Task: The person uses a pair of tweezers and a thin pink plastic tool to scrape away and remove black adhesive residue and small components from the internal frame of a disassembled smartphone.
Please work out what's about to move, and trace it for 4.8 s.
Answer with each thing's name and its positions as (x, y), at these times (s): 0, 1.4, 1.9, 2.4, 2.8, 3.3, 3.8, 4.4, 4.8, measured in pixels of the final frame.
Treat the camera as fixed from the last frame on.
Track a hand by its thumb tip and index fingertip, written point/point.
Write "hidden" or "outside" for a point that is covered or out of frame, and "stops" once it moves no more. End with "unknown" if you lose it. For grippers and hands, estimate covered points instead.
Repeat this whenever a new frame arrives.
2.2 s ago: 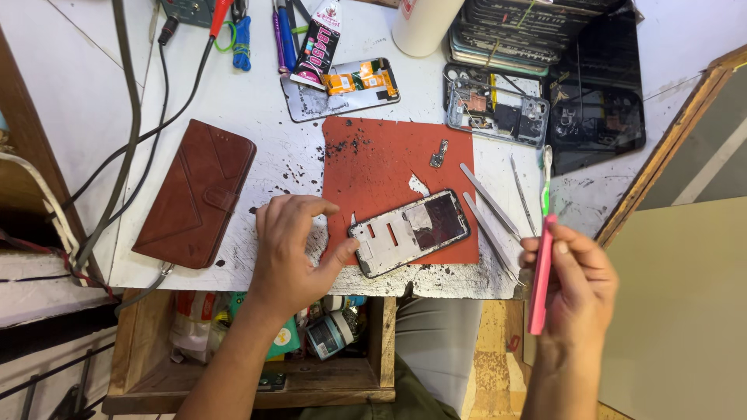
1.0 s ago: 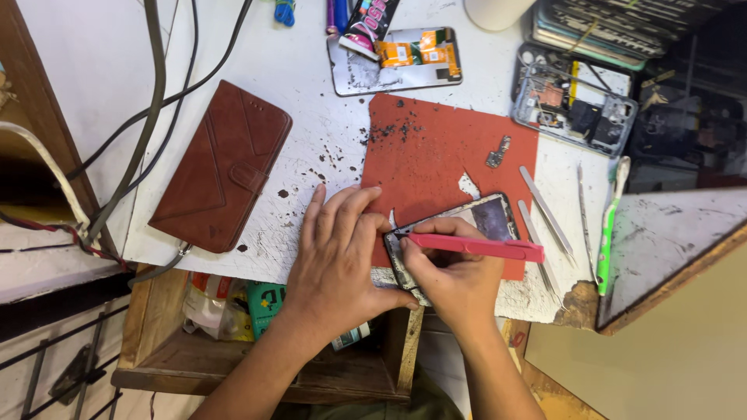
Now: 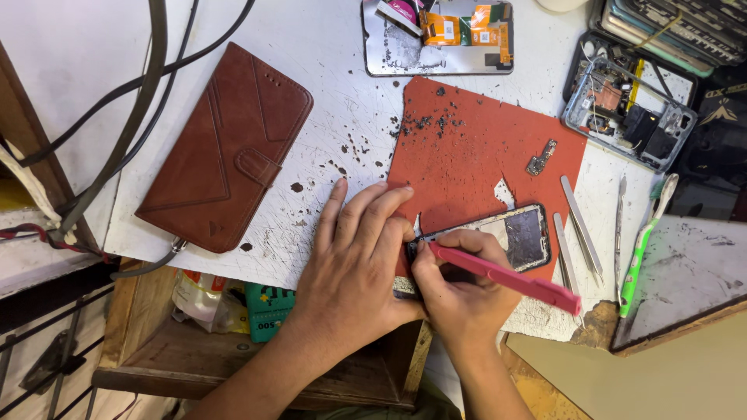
pink plastic craft knife: (503, 276) (503, 289) (507, 291) (506, 290) (524, 282) (524, 309) (564, 288) (522, 258) (515, 260)
left hand: (439, 300)/(401, 237) (434, 294)/(403, 237) (435, 297)/(402, 237) (437, 300)/(405, 235) (443, 326)/(408, 249) (459, 313)/(439, 291) (426, 229)/(399, 245) (418, 238)/(416, 232) (418, 236)/(414, 231)
right hand: (425, 248)/(444, 243) (430, 243)/(449, 247) (432, 245)/(452, 247) (432, 253)/(453, 249) (463, 255)/(468, 240) (464, 303)/(461, 287) (489, 275)/(500, 261) (444, 245)/(463, 237) (439, 241)/(459, 232)

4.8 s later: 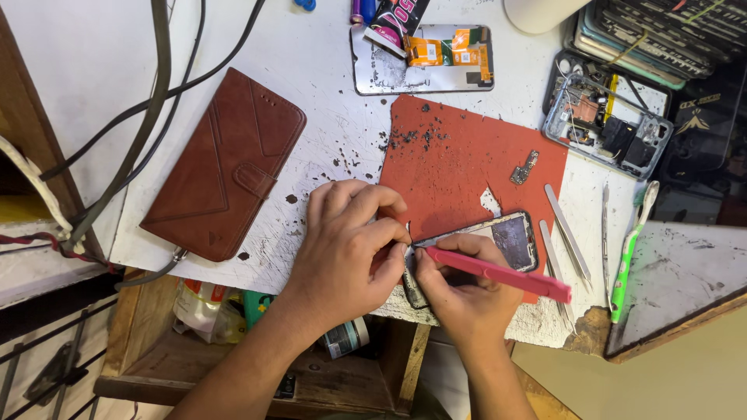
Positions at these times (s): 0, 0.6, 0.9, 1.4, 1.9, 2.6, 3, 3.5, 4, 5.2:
pink plastic craft knife: (496, 273) (493, 285) (493, 286) (502, 283) (512, 278) (499, 270) (503, 276) (505, 280) (513, 281) (514, 262)
left hand: (399, 250)/(395, 246) (399, 250)/(395, 248) (399, 251)/(396, 249) (400, 251)/(396, 246) (407, 239)/(399, 236) (389, 238)/(393, 243) (388, 240)/(394, 244) (388, 242)/(396, 244) (388, 241)/(396, 243) (404, 242)/(399, 241)
right hand: (423, 255)/(442, 246) (424, 251)/(440, 249) (423, 253)/(439, 250) (427, 254)/(446, 252) (428, 258)/(454, 249) (425, 249)/(448, 244) (428, 250)/(450, 249) (432, 246)/(454, 247) (437, 246)/(460, 247) (436, 246)/(460, 243)

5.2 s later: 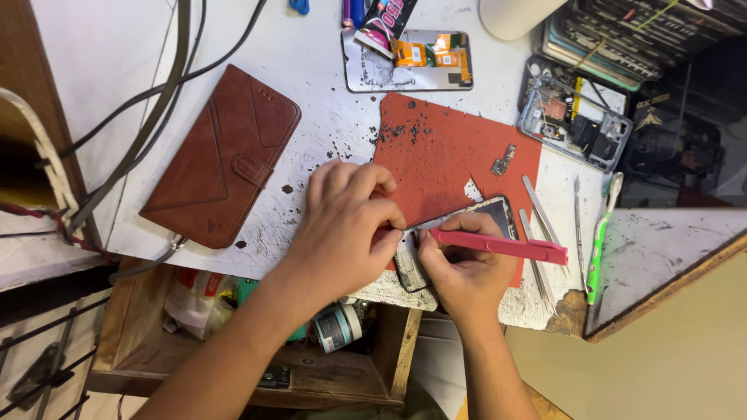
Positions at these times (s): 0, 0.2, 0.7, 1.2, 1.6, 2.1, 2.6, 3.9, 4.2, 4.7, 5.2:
pink plastic craft knife: (496, 245) (503, 251) (530, 250) (522, 245) (516, 250) (530, 256) (525, 245) (527, 243) (526, 244) (522, 243) (494, 241)
left hand: (395, 228)/(391, 227) (403, 245)/(408, 228) (416, 206)/(405, 205) (416, 198)/(383, 204) (401, 221)/(395, 219) (399, 232)/(390, 230) (399, 234)/(390, 235) (397, 230)/(388, 230) stops
right hand: (424, 234)/(446, 230) (430, 239)/(453, 230) (455, 229)/(482, 226) (450, 231)/(475, 227) (443, 232)/(465, 227) (452, 232)/(478, 231) (449, 231)/(475, 229) (449, 228)/(475, 225) (448, 228)/(476, 224) (446, 230)/(470, 227) (424, 235)/(451, 225)

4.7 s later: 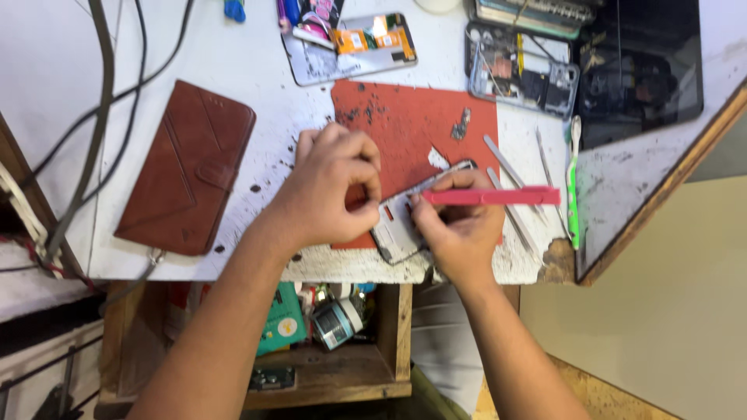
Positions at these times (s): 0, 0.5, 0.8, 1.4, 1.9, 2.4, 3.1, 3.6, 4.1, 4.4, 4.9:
pink plastic craft knife: (489, 196) (463, 200) (466, 201) (468, 208) (472, 210) (474, 213) (476, 215) (488, 195) (481, 201) (452, 205) (477, 196)
left hand: (368, 206)/(361, 205) (368, 207)/(359, 202) (368, 209)/(354, 206) (366, 209)/(354, 207) (366, 208)/(354, 208) (366, 209)/(354, 208) (366, 211)/(354, 210) (365, 213)/(353, 207) (378, 170)/(367, 179) (386, 170)/(361, 190) (382, 174)/(366, 189)
right hand: (416, 199)/(438, 191) (397, 209)/(420, 194) (396, 210)/(422, 193) (397, 207)/(420, 196) (399, 207)/(423, 196) (402, 204)/(425, 197) (405, 202)/(426, 198) (418, 202)/(441, 187) (405, 209)/(428, 191) (386, 214)/(407, 192) (404, 205)/(425, 192)

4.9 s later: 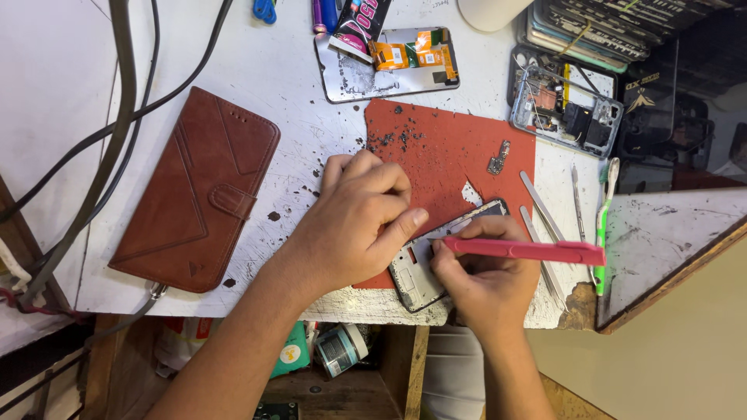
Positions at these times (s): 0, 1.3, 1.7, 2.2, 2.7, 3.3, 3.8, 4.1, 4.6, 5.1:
pink plastic craft knife: (522, 250) (539, 247) (507, 251) (514, 258) (514, 262) (513, 264) (510, 264) (512, 266) (511, 263) (511, 259)
left hand: (424, 220)/(400, 229) (421, 216)/(410, 215) (423, 220)/(397, 234) stops
right hand: (436, 246)/(463, 236) (451, 243)/(481, 230) (427, 247)/(456, 231) (433, 243)/(459, 237) (432, 243)/(457, 239) (435, 238)/(458, 238) (433, 241)/(457, 240) (431, 243)/(456, 241) (436, 236)/(458, 237) (429, 242)/(457, 238)

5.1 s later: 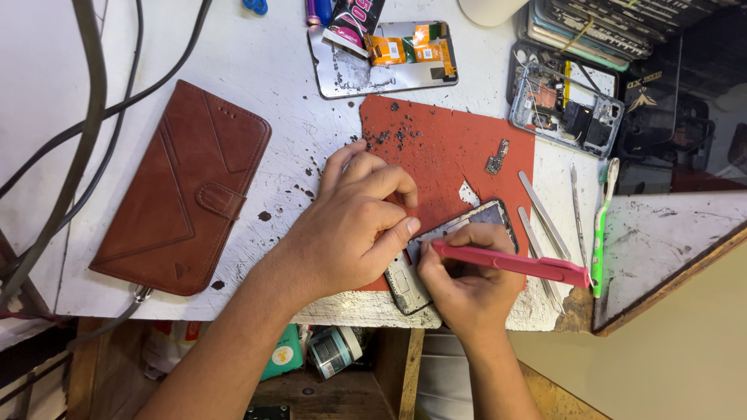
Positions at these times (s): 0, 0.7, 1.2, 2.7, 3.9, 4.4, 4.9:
pink plastic craft knife: (508, 262) (500, 266) (528, 260) (502, 254) (539, 258) (601, 273) (596, 276)
left hand: (414, 226)/(394, 241) (415, 226)/(393, 242) (412, 240)/(393, 241) (392, 233)/(384, 240) (407, 244)/(412, 228) (427, 222)/(410, 219) (401, 243)/(397, 246)
right hand: (425, 244)/(453, 241) (422, 246)/(448, 243) (440, 244)/(473, 238) (420, 245)/(448, 236) (445, 247)/(467, 237) (509, 236)/(534, 233) (509, 241)/(531, 237)

